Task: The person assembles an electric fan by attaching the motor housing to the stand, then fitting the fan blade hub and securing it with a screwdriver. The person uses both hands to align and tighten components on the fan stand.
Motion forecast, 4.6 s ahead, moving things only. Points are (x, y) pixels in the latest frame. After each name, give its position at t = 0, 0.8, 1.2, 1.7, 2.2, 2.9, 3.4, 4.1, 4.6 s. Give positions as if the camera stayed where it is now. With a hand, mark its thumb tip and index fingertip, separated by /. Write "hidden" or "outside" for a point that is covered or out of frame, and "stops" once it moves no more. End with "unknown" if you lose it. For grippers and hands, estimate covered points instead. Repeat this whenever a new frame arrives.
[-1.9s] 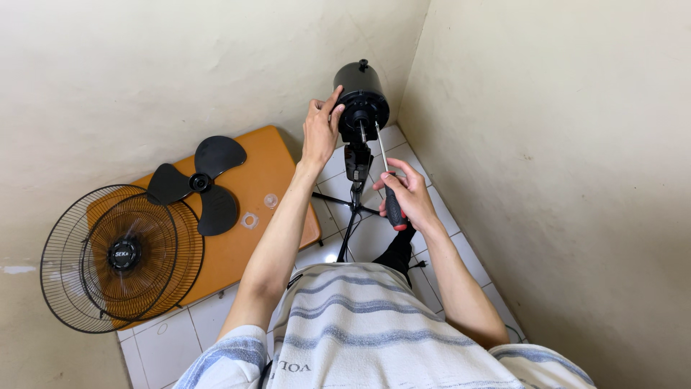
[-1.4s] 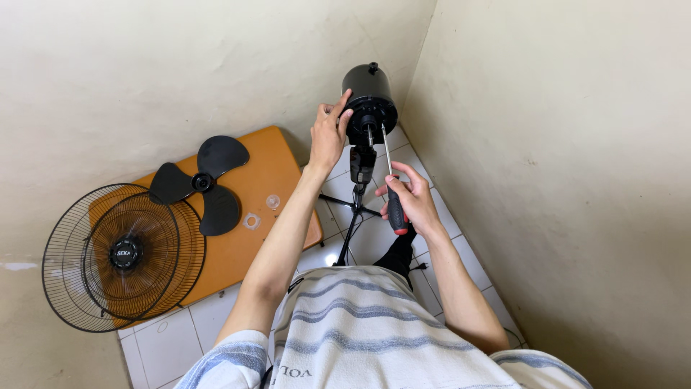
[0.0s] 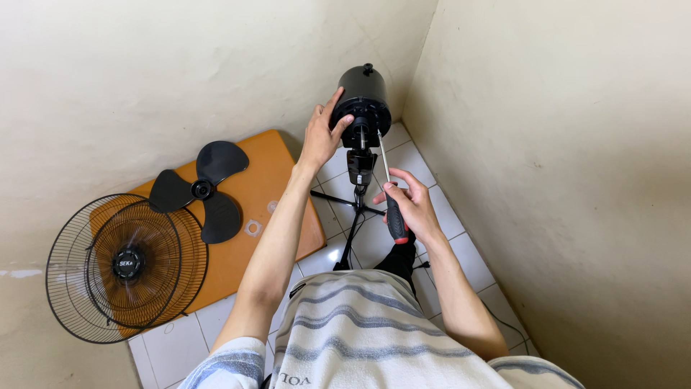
red and black screwdriver: (391, 194) (389, 182) (390, 178) (390, 174) stops
right hand: (388, 185)/(387, 171) (385, 169)/(385, 158) (386, 165)/(386, 155) (387, 161)/(387, 152) (389, 159)/(388, 150) (389, 158)/(387, 150) (390, 152)/(386, 160) (393, 157)/(387, 164) (395, 161)/(388, 164)

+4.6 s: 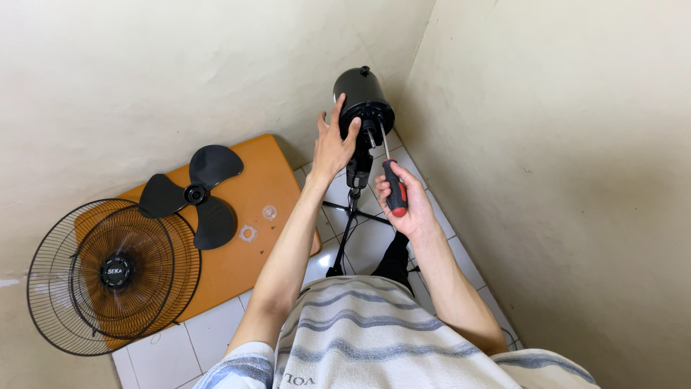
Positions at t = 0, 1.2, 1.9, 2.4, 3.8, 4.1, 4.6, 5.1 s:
red and black screwdriver: (391, 173) (385, 193) stops
black fan motor housing: (364, 103) (362, 110) (361, 111) (359, 111) (359, 113) stops
left hand: (359, 120)/(340, 92) (367, 150)/(339, 106) (367, 150)/(338, 107) (364, 150)/(336, 107) (363, 151)/(333, 110) (362, 151)/(333, 110) stops
right hand: (396, 164)/(389, 167) (389, 180)/(381, 189) (392, 179)/(383, 185) (391, 181)/(383, 189) (388, 178)/(380, 185) (390, 177)/(377, 186) (387, 175)/(377, 186) (392, 177)/(376, 187)

